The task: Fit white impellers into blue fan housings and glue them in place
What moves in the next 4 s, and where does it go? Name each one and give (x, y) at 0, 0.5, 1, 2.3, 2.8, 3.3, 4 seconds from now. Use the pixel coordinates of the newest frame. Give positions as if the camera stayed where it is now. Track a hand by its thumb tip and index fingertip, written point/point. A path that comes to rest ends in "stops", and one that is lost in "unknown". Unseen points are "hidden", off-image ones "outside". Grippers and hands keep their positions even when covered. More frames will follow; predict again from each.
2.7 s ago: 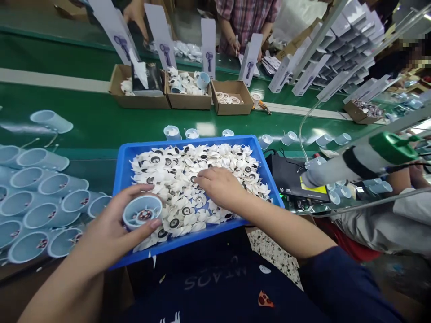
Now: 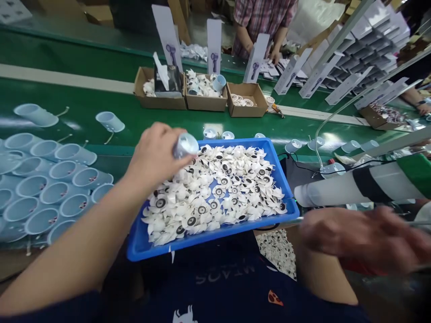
glue dispenser with green cap: (360, 187) (360, 187) (348, 180) (355, 163) (390, 172) stops
light blue fan housing: (185, 145) (187, 136) stops
light blue fan housing: hidden hidden hidden (201, 218) (162, 213) (165, 210) (196, 224)
white impeller: hidden hidden hidden hidden hidden (212, 192) (205, 221)
left hand: (195, 158)/(186, 137) (127, 183)/(131, 169) unknown

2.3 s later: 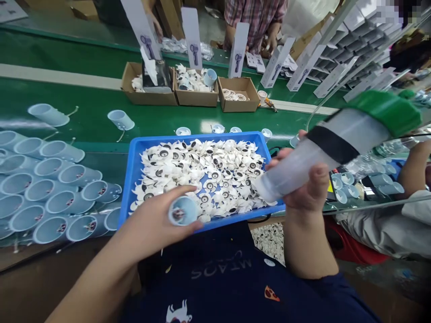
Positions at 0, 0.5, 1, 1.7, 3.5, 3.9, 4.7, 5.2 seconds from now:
glue dispenser with green cap: (327, 148) (362, 157) (362, 157) (362, 157) (329, 170) (319, 160) (304, 136) (386, 158)
light blue fan housing: (183, 211) (141, 206) (142, 203) (172, 215) (194, 126) stops
light blue fan housing: hidden hidden hidden hidden (146, 105) (215, 192) (238, 212) (209, 209)
white impeller: hidden hidden (196, 186) (188, 213) hidden hidden hidden hidden
left hand: (197, 223)/(195, 191) (167, 207)/(155, 190) (160, 211)/(154, 190) (187, 222)/(186, 198) (155, 108)/(145, 114) (204, 203)/(203, 176) (240, 235)/(236, 189) unknown
right hand: (314, 161)/(290, 135) (198, 177)/(192, 180) (193, 186)/(191, 183) (187, 216)/(188, 210) (323, 176)/(326, 160) (358, 167)/(310, 136) (329, 146)/(273, 134) (234, 190)/(233, 193)

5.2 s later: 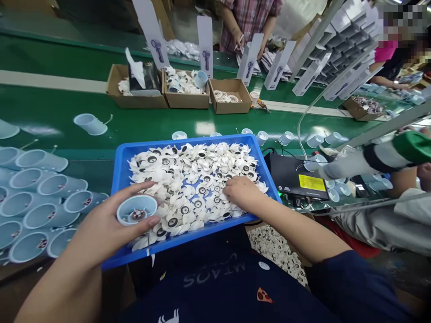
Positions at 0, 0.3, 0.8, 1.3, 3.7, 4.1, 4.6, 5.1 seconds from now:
glue dispenser with green cap: (374, 158) (374, 158) (374, 158) (374, 158) (326, 177) (291, 146) (289, 141) (333, 164)
light blue fan housing: (194, 221) (178, 220) (158, 218) (184, 232) (181, 131) stops
light blue fan housing: hidden hidden hidden hidden hidden (220, 230) (224, 238) (154, 219)
white impeller: hidden hidden (208, 216) (191, 227) hidden hidden hidden hidden
right hand: (229, 194)/(228, 197) (217, 200)/(212, 195) (214, 220)/(209, 207) (196, 229)/(194, 228) (330, 186)/(322, 154) (333, 184)/(263, 159) (310, 181)/(264, 164) unknown

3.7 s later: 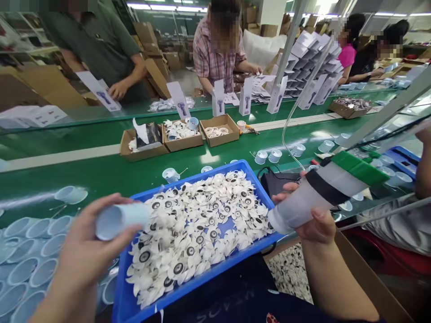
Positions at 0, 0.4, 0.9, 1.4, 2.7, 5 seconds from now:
glue dispenser with green cap: (320, 191) (267, 176) (265, 171) (322, 178) (322, 178) (315, 194)
light blue fan housing: hidden (220, 273) (224, 282) (159, 267) (163, 290) (164, 184)
right hand: (313, 207)/(302, 174) (272, 229)/(231, 204) (258, 226)/(232, 208) unknown

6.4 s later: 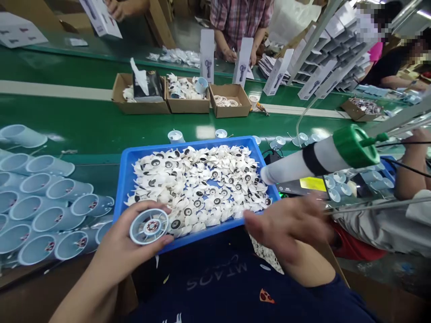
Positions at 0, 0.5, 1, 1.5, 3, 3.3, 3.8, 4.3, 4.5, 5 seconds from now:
light blue fan housing: (149, 226) (148, 229) (146, 240) (151, 238) (163, 265) (164, 268) (159, 270) (162, 267) (162, 267) (175, 237)
white impeller: hidden hidden hidden (187, 219) (186, 236) (188, 233) (191, 233) (191, 227) (191, 228) (182, 233)
left hand: (170, 232)/(160, 208) (169, 236)/(160, 213) (169, 243)/(160, 216) (161, 244)/(160, 214) (159, 267)/(180, 249) (157, 270)/(186, 246) (158, 267)/(181, 245) (159, 265)/(182, 241) (159, 263)/(182, 240) (183, 239)/(186, 214)
right hand: (231, 190)/(234, 171) (210, 174)/(207, 171) (197, 186)/(195, 180) (194, 221)/(188, 210) (195, 238)/(187, 227) (195, 235)/(187, 227) (200, 232)/(190, 222) (197, 229)/(188, 221) (197, 229)/(190, 219) (184, 238)/(179, 231)

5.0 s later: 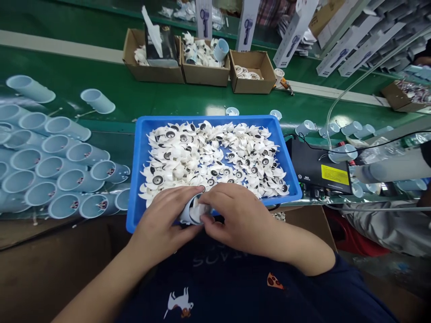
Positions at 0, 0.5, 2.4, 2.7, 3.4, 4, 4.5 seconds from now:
glue dispenser with green cap: (401, 167) (401, 167) (401, 167) (391, 162) outside hidden hidden
light blue fan housing: (193, 211) (198, 205) (202, 103) stops
light blue fan housing: hidden hidden hidden hidden (137, 69) (246, 226) (248, 233)
left hand: (199, 214)/(203, 190) (201, 205)/(203, 185) (131, 91)/(123, 92) (143, 99)/(136, 96) (156, 88)/(147, 68) (259, 222)/(256, 214) (260, 245)/(259, 204)
right hand: (203, 214)/(197, 205) (195, 212)/(203, 207) (357, 187)/(411, 186) (341, 177)/(349, 169) (370, 196)/(362, 175) (386, 225)/(280, 146) (395, 191)/(296, 145)

